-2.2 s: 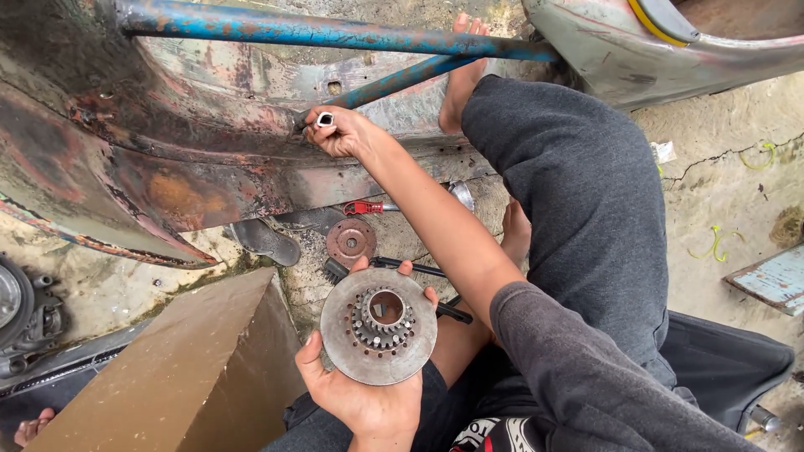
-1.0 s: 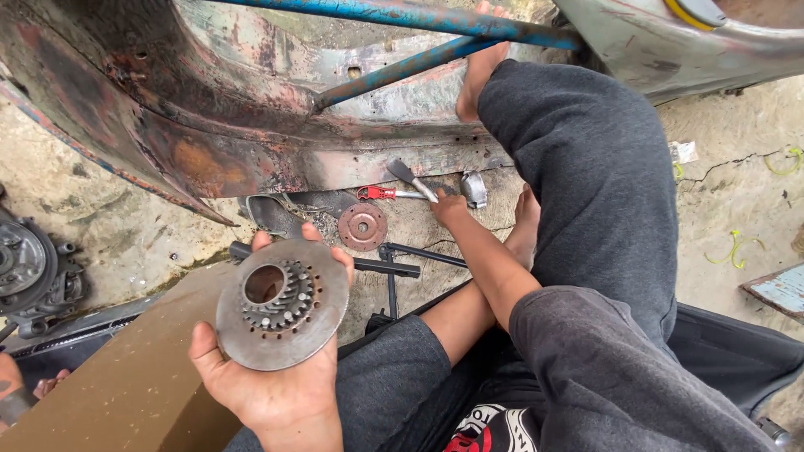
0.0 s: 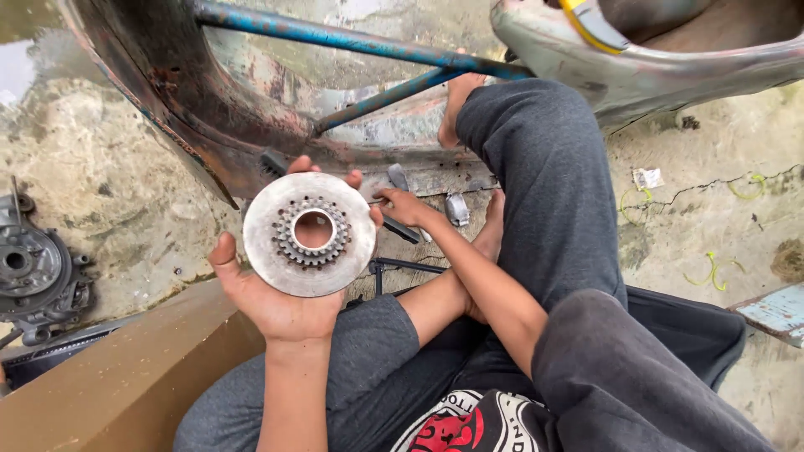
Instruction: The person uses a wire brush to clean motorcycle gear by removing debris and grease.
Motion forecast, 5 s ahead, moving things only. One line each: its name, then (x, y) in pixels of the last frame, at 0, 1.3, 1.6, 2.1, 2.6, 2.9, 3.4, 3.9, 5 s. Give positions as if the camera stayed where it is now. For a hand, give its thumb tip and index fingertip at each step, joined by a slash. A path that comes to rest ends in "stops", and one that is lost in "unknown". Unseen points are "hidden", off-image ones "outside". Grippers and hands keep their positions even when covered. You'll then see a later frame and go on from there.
steel clutch gear with round plate: (309, 234) (372, 264) (346, 252) (368, 310) (372, 307) (373, 328) (352, 286) (364, 276) (366, 276)
black wire brush: (392, 226) (453, 266) (431, 275) (438, 297) (439, 296) (440, 295) (440, 291) (455, 283) (444, 289)
left hand: (224, 234)/(302, 160) (296, 275)/(347, 204) (266, 266)/(313, 207) (269, 324)/(348, 254) (298, 331)/(345, 253) (309, 361)/(342, 275) (247, 291)/(328, 247) (259, 275)/(356, 228) (302, 271)/(343, 227)
right hand: (381, 209)/(377, 197) (495, 281)/(468, 275) (479, 291)/(456, 280) (477, 311)/(458, 295) (481, 311)/(460, 292) (484, 309)/(463, 290) (483, 310)/(474, 292) (500, 300)/(489, 286) (491, 304)/(480, 286)

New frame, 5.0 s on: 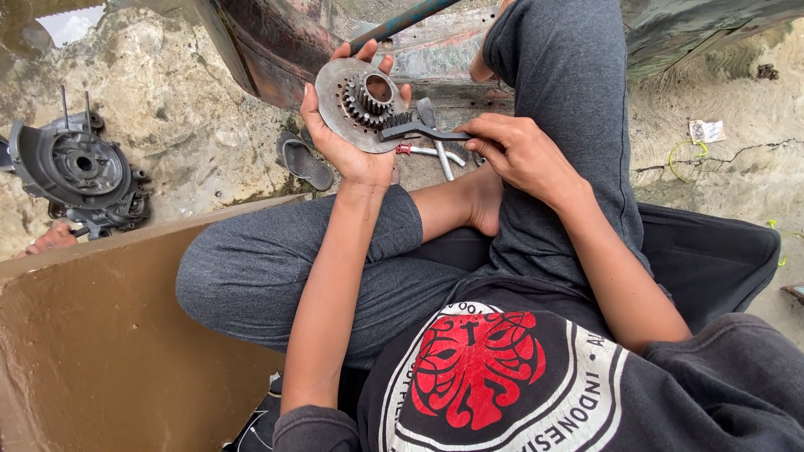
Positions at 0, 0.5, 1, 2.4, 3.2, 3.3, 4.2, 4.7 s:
steel clutch gear with round plate: (362, 103) (342, 104) (374, 108) (367, 102) stops
black wire brush: (430, 132) (415, 137) (404, 143) (430, 131) stops
left hand: (311, 86)/(343, 46) (292, 93)/(317, 49) (336, 90)/(364, 53) (298, 94)/(347, 48) (301, 100)/(345, 57) (301, 99)/(345, 56) (300, 98)/(345, 53) (295, 99)/(352, 42)
right hand: (471, 148)/(462, 132) (453, 158)/(444, 142) (441, 161)/(436, 146) (467, 149)/(463, 141) (467, 149)/(462, 139) (465, 150)/(461, 140) stops

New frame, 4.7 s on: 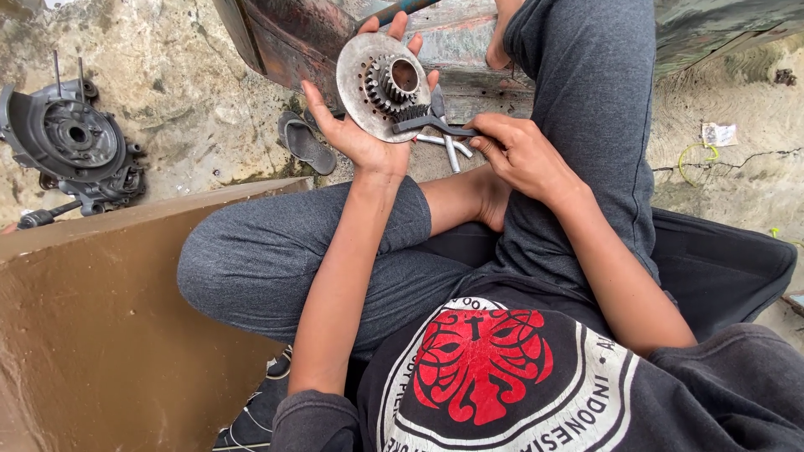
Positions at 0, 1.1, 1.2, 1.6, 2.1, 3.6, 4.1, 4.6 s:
steel clutch gear with round plate: (383, 87) (389, 75) (389, 73) (377, 69) (375, 68) (382, 73) stops
black wire brush: (442, 126) (445, 121) (444, 119) (436, 112) (433, 111) (456, 100) (447, 115) (477, 77)
left hand: (306, 80)/(369, 21) (301, 67)/(383, 2) (302, 64)/(382, 3) (296, 65)/(363, 4) (292, 71)/(355, 2) (299, 70)/(363, 6) (300, 68)/(367, 5) (304, 67)/(371, 8)
right hand: (476, 142)/(473, 131) (484, 139)/(486, 133) (479, 136)/(470, 121) (473, 126)/(463, 112) (470, 125)/(461, 112) (486, 121)/(486, 120) (483, 127)/(491, 134) (496, 106)/(498, 112)

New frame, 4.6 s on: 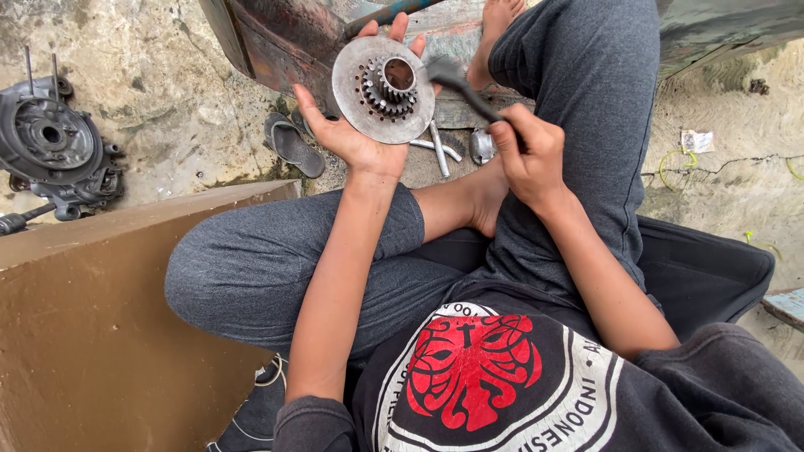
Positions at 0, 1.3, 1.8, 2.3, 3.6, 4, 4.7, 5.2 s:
steel clutch gear with round plate: (383, 89) (407, 87) (409, 88) (408, 95) (407, 105) stops
black wire brush: (471, 95) (462, 114) (459, 123) (481, 124) (437, 208) (409, 226) (421, 214) (456, 193)
left hand: (300, 82)/(367, 26) (334, 67)/(406, 25) (331, 64)/(410, 25) (333, 74)/(407, 31) (335, 93)/(392, 62) stops
right hand: (489, 124)/(491, 130) (495, 118)/(498, 117) (495, 125)/(501, 122) (509, 130)/(510, 127) (488, 221)/(476, 234) (435, 232)/(461, 257) (457, 220)/(479, 246) (489, 206)/(509, 234)

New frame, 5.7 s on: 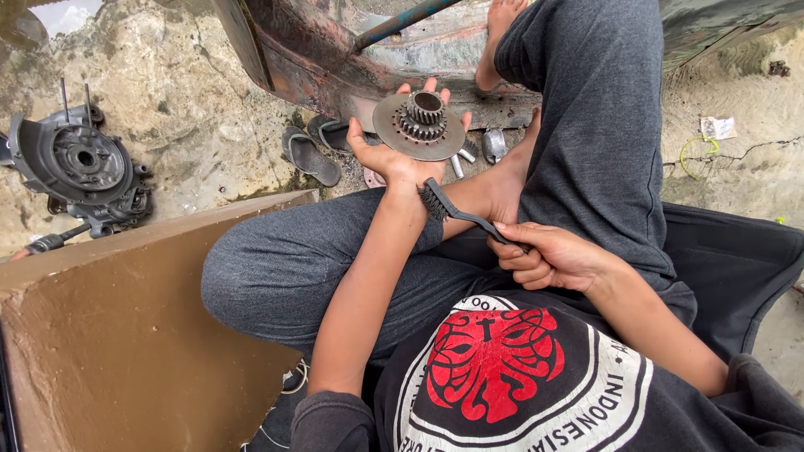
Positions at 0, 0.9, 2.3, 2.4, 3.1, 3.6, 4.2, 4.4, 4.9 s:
black wire brush: (465, 216) (470, 223) (456, 244) (458, 246) (461, 246) (460, 246) (463, 247) (455, 255) (462, 249)
right hand: (499, 227)/(522, 250) (506, 230)/(531, 253) (503, 249)/(529, 272) (503, 249)/(529, 273) (505, 250)/(531, 273) (505, 252)/(530, 273) (506, 253)/(532, 275) (500, 258)/(526, 279) (506, 253)/(531, 274)

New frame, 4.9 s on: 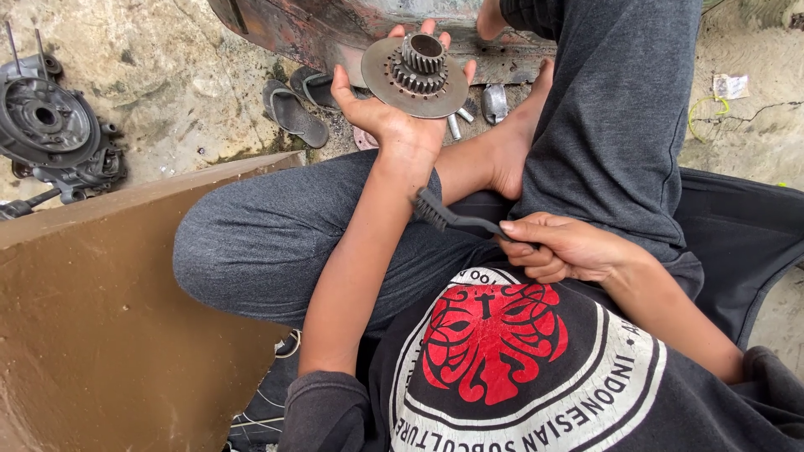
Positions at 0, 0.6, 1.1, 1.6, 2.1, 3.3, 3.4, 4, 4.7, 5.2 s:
black wire brush: (462, 221) (467, 219) (471, 218) (470, 209) (477, 199) (478, 179) (466, 189) (474, 184) (478, 187) (486, 169)
left hand: (338, 71)/(392, 32) (340, 71)/(395, 29) (339, 72)/(393, 32) (340, 70)/(397, 28) (342, 75)/(396, 32) (347, 60)/(400, 21) (347, 56)/(397, 23) (354, 51)/(396, 12) stops
right hand: (508, 225)/(534, 246) (513, 226)/(538, 248) (514, 223)/(537, 251) (512, 218)/(533, 248) (524, 211)/(544, 242) (524, 198)/(543, 230) (514, 203)/(535, 232) (522, 203)/(546, 232) (527, 203)/(550, 232) (533, 188)/(551, 221)

